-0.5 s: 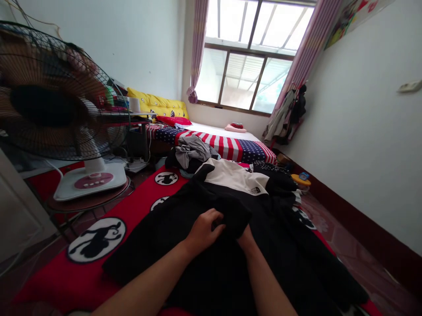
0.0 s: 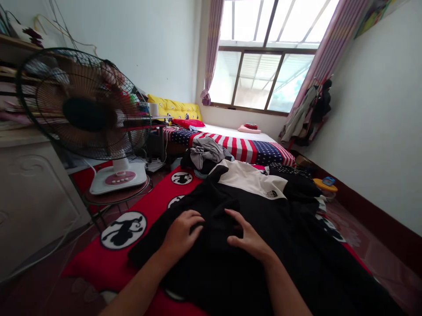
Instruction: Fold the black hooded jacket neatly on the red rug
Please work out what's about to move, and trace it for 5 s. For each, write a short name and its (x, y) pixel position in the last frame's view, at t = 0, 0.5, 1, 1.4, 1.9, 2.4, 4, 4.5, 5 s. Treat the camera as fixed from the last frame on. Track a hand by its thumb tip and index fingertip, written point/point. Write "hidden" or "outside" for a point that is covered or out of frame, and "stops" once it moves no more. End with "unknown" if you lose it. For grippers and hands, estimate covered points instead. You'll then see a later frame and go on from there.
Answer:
black jacket with cream panel: (234, 233) (232, 233) (234, 230) (248, 238) (252, 230) (244, 212) stops
left hand: (199, 224)/(204, 220) (160, 228)/(153, 235) (172, 237)/(176, 230) (211, 266)/(220, 256) (217, 206)/(224, 201) (218, 220)/(230, 212) (228, 220)/(228, 204) stops
right hand: (229, 240)/(227, 210) (221, 225)/(217, 220) (258, 113)/(256, 111) (302, 123)/(287, 128) (270, 179)/(270, 180) (228, 163)/(229, 167) (234, 177)/(232, 173) (233, 169)/(235, 169) (223, 177)/(228, 164)

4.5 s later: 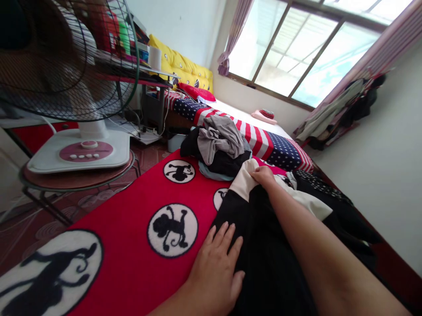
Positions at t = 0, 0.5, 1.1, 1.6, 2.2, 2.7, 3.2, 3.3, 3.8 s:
black jacket with cream panel: (267, 250) (270, 257) outside outside outside (283, 304) (268, 275) (267, 272) (270, 270)
left hand: (245, 274)/(246, 238) (249, 274)/(246, 238) (206, 261)/(213, 243) outside outside (236, 231)/(246, 210) (233, 234)/(242, 214) (232, 236)/(244, 215) (234, 241)/(247, 222)
right hand: (252, 171)/(254, 171) (240, 183)/(249, 165) (260, 254)/(256, 236) (257, 293)/(248, 287) (273, 302)/(266, 297) (280, 276)/(267, 270) (271, 202)/(277, 198) (276, 202)/(279, 199) (243, 193)/(249, 183)

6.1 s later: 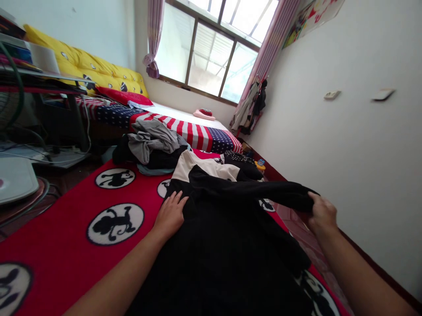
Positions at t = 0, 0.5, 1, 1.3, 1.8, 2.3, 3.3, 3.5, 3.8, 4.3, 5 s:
black jacket with cream panel: (218, 233) (219, 224) (218, 216) (216, 214) (219, 218) (222, 222) (214, 216) (214, 217) (214, 217) (211, 220) (211, 216)
left hand: (177, 210)/(187, 198) (210, 202)/(213, 201) (209, 205)/(213, 200) (209, 206)/(213, 199) (209, 206)/(214, 198) (208, 205)/(214, 199) (189, 168)/(190, 169) (184, 160)/(189, 161) (186, 159)/(188, 156) (177, 176)/(173, 168) (187, 156)/(185, 153)
right hand: (307, 193)/(310, 195) (298, 190)/(297, 192) (225, 179)/(224, 180) (217, 177)/(216, 176) (222, 179)/(222, 175) (236, 217)/(223, 219) (226, 176)/(227, 174) (216, 201)/(213, 200) (221, 197)/(221, 192) (224, 201)/(219, 196) (189, 204)/(190, 186)

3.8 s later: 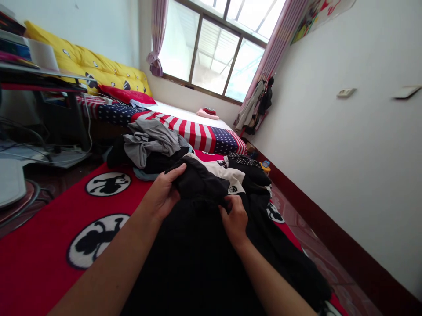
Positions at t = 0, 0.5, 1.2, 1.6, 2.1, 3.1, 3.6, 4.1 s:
left hand: (186, 167)/(188, 161) (176, 183)/(172, 174) (187, 163)/(184, 159) (189, 178)/(184, 176) (190, 183)/(189, 179) (203, 194)/(200, 197) (207, 199)/(198, 182) (208, 202)/(198, 182)
right hand: (225, 208)/(225, 202) (229, 211)/(223, 205) (188, 217)/(190, 196) (221, 195)/(226, 183) (220, 204)/(228, 192) (238, 187)/(237, 184) (239, 190)/(242, 188) (237, 200)/(239, 203)

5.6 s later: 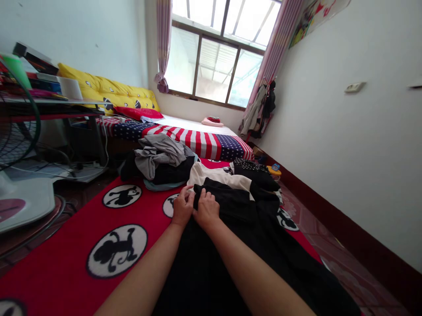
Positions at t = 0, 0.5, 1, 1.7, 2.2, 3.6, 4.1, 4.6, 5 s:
black jacket with cream panel: (228, 241) (220, 244) (211, 242) (224, 240) (221, 241) (221, 243) (223, 239) stops
left hand: (193, 193)/(193, 186) (189, 190)/(189, 184) (166, 188)/(175, 183) (194, 200)/(196, 191) (195, 202)/(193, 199) (201, 206)/(205, 207) (216, 201)/(213, 189) (222, 205)/(224, 199) (196, 195)/(195, 186)
right hand: (191, 210)/(201, 192) (223, 148)/(222, 151) (200, 129)/(195, 130) (232, 198)/(235, 199) (230, 190)/(231, 185) (232, 214)/(230, 213) (232, 213)/(233, 211) (225, 212)/(228, 202) (231, 210)/(234, 203)

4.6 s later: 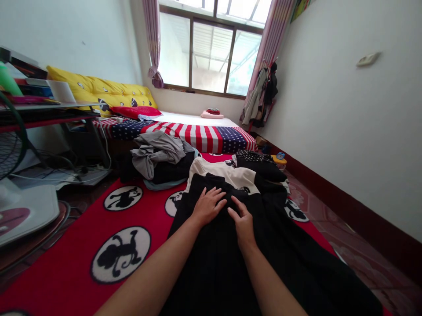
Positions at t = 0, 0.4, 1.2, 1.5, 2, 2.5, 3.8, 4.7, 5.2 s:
black jacket with cream panel: (228, 237) (226, 235) (225, 238) (224, 254) (227, 266) (232, 277) hidden (227, 275) (214, 296)
left hand: (226, 200)/(227, 193) (198, 191)/(196, 182) (211, 198)/(207, 185) (203, 233)/(197, 208) outside/(221, 302) (220, 272)/(224, 247) (200, 246)/(201, 219) (203, 234)/(202, 222) (187, 153)/(181, 144)
right hand: (230, 207)/(231, 196) (236, 205)/(238, 197) (217, 207)/(220, 196) (225, 205)/(231, 195) (207, 274)/(202, 255) outside/(212, 298) unknown

